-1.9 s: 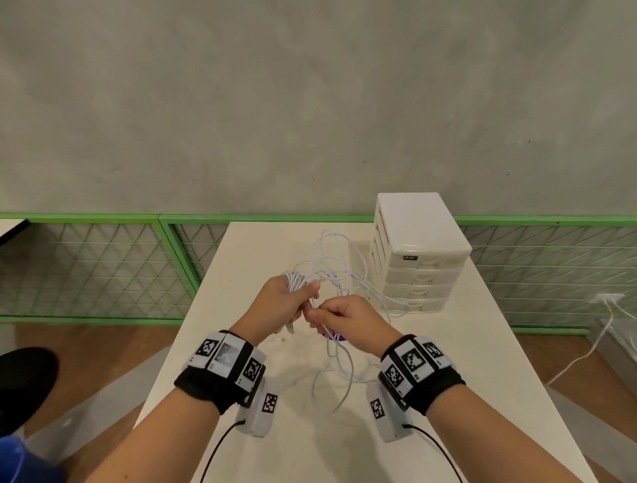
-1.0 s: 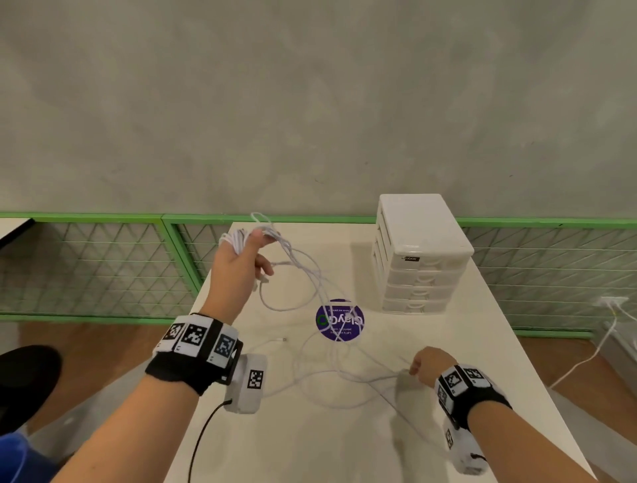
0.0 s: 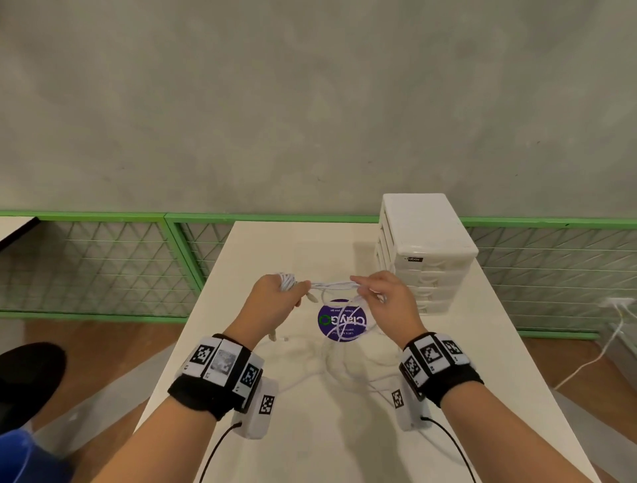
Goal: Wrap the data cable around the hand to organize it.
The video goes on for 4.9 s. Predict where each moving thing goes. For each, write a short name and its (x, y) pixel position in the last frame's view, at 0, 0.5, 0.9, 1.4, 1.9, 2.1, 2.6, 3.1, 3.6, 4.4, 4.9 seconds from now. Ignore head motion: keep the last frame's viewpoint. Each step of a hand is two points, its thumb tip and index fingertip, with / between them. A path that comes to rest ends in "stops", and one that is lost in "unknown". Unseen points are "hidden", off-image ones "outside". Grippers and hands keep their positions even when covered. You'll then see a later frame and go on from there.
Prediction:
white data cable bundle: (314, 286) (305, 290) (297, 279) (276, 255) (298, 274) (280, 262) (240, 238) (230, 236) (229, 244) (244, 256) (248, 257)
left hand: (307, 280)/(296, 302) (301, 278)/(294, 302) (288, 270)/(281, 292) (272, 242)/(262, 268) (320, 285)/(304, 293) (300, 269)/(290, 275) (258, 235)/(251, 239) (247, 229)/(241, 233) (245, 241)/(244, 247) (258, 254)/(262, 259) (264, 255)/(266, 264)
right hand: (360, 288)/(350, 275) (334, 322)/(334, 333) (382, 311)/(384, 320) (360, 300)/(356, 290) (336, 303)/(335, 262) (355, 288)/(352, 258) (358, 337)/(357, 335) (393, 314)/(393, 332) (376, 314)/(387, 275) (384, 309)/(374, 283) (407, 265)/(395, 265)

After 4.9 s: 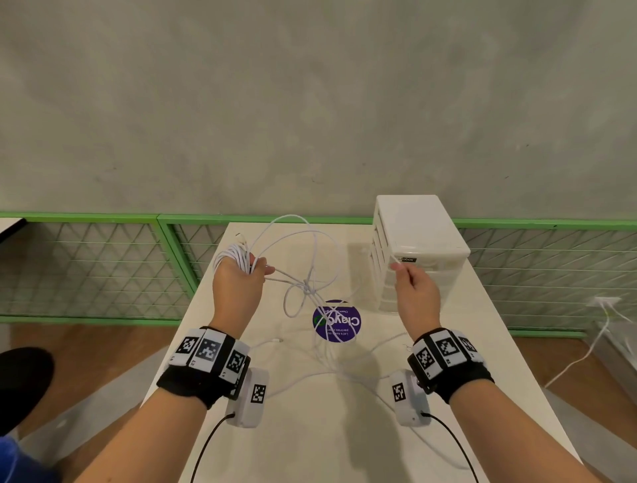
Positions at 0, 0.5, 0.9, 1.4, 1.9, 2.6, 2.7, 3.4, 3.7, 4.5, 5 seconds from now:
white data cable bundle: (243, 258) (259, 245) (259, 246) (230, 241) (256, 244) (288, 265) (291, 266) (292, 270) (297, 279) (300, 306) (274, 313)
left hand: (260, 256)/(261, 264) (277, 243)/(281, 248) (279, 243)/(283, 251) (250, 237)/(255, 243) (274, 243)/(280, 247) (320, 266)/(315, 279) (327, 269)/(318, 283) (312, 278)/(306, 289) (314, 289)/(314, 298) (322, 329)/(308, 324) (283, 320)/(271, 321)
right hand: (401, 266)/(389, 265) (348, 318)/(359, 296) (334, 301)/(335, 312) (367, 298)/(364, 297) (359, 281)/(357, 285) (336, 289)/(335, 277) (333, 291)/(332, 281) (329, 298)/(320, 294) (367, 273)/(355, 271) (382, 252)/(373, 254) (410, 262)/(400, 261)

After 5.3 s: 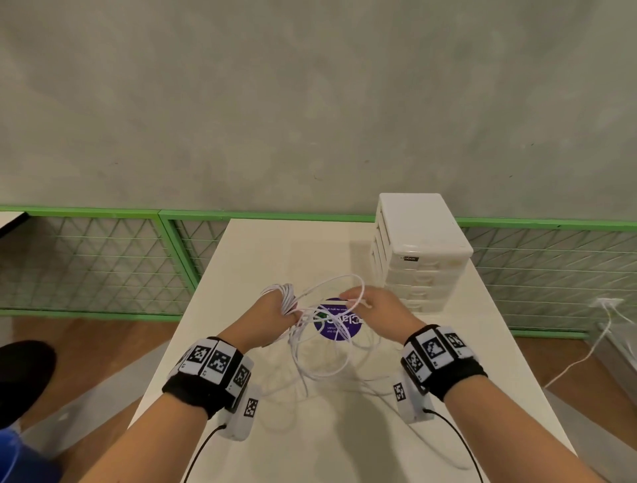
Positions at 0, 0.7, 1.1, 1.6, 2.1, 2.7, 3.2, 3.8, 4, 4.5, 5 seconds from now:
white data cable bundle: (289, 298) (302, 295) (272, 293) (236, 271) (275, 277) (267, 281) (288, 278) (271, 291) (283, 286) (286, 277) (281, 265)
left hand: (301, 306)/(286, 308) (314, 312)/(300, 314) (279, 305)/(271, 310) (242, 284)/(235, 286) (281, 290)/(275, 293) (274, 292)/(268, 297) (294, 288)/(285, 293) (278, 306)/(273, 310) (297, 299)/(297, 310) (302, 283)/(299, 304) (289, 276)/(280, 281)
right hand: (347, 301)/(339, 298) (340, 312)/(342, 325) (427, 288)/(419, 291) (458, 335)/(459, 342) (360, 280)/(354, 292) (407, 279)/(396, 279) (371, 282)/(366, 272) (414, 266)/(408, 269) (379, 291)/(377, 277) (326, 309)/(328, 314) (367, 284)/(366, 249)

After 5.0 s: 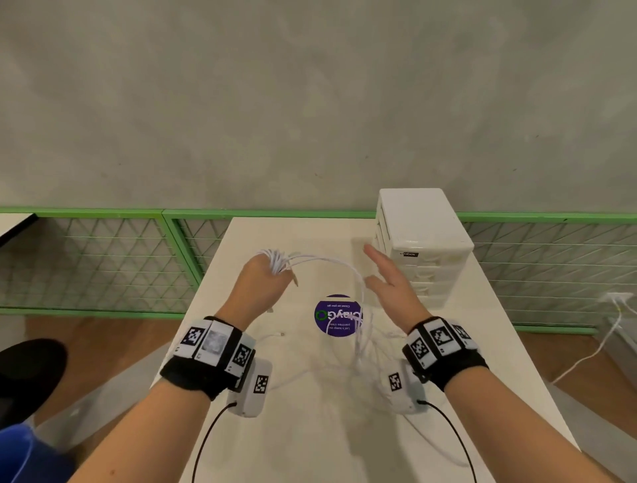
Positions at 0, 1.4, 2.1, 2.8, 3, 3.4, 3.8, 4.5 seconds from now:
white data cable bundle: (278, 262) (239, 198) (300, 263) (295, 264) (286, 250) (237, 232) (232, 231) (279, 256)
left hand: (286, 273)/(277, 278) (257, 190)/(255, 180) (321, 271)/(302, 285) (322, 271)/(305, 281) (308, 251)/(293, 268) (257, 226)/(245, 247) (252, 226)/(244, 244) (302, 253)/(289, 273)
right hand: (365, 280)/(364, 245) (306, 332)/(305, 336) (344, 275)/(351, 245) (332, 264)/(335, 235) (331, 272)/(343, 238) (364, 300)/(354, 302) (387, 320)/(376, 321) (325, 269)/(328, 264)

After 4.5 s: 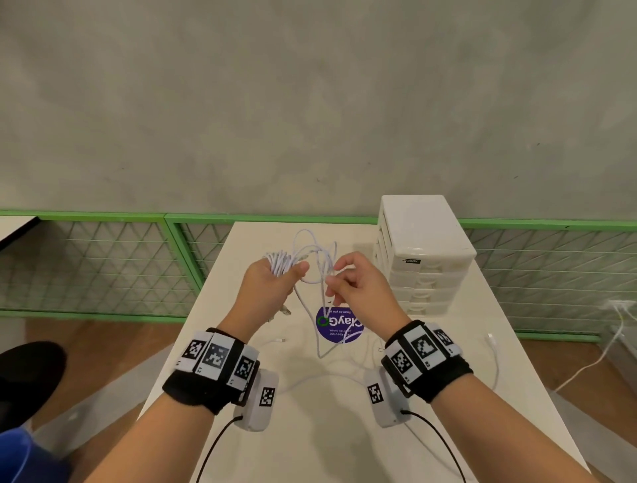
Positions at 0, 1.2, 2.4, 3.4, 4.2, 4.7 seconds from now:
white data cable bundle: (282, 263) (281, 270) (287, 275) (276, 264) (240, 257) (285, 258)
left hand: (305, 260)/(291, 280) (296, 278)/(276, 287) (304, 287)/(274, 292) (295, 275)/(270, 283) (258, 263)/(233, 277) (304, 269)/(278, 280)
right hand: (328, 276)/(331, 271) (352, 286)/(356, 280) (336, 282)/(322, 273) (341, 285)/(327, 260) (426, 300)/(423, 305) (350, 278)/(336, 262)

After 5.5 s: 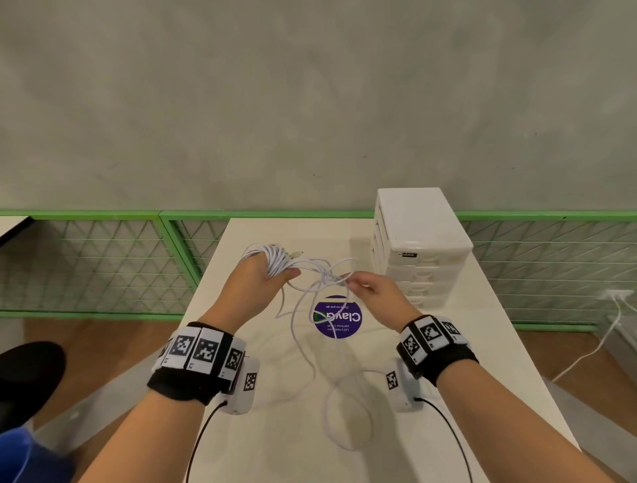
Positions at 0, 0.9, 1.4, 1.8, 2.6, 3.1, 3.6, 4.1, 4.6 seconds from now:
white data cable bundle: (277, 259) (244, 256) (269, 258) (279, 257) (268, 262) (278, 270) (274, 265) (264, 249) (266, 258)
left hand: (297, 266)/(277, 278) (265, 260)/(247, 275) (292, 266)/(266, 278) (298, 265)/(276, 277) (289, 260)/(273, 277) (302, 278)/(278, 285) (293, 261)/(289, 282) (283, 238)/(276, 262) (286, 249)/(288, 269)
right hand: (351, 283)/(338, 282) (422, 297)/(417, 302) (358, 276)/(343, 260) (332, 295)/(324, 293) (358, 260)/(353, 263) (334, 275)/(328, 269) (344, 264)/(347, 231) (337, 258)/(324, 254) (339, 252)/(326, 237)

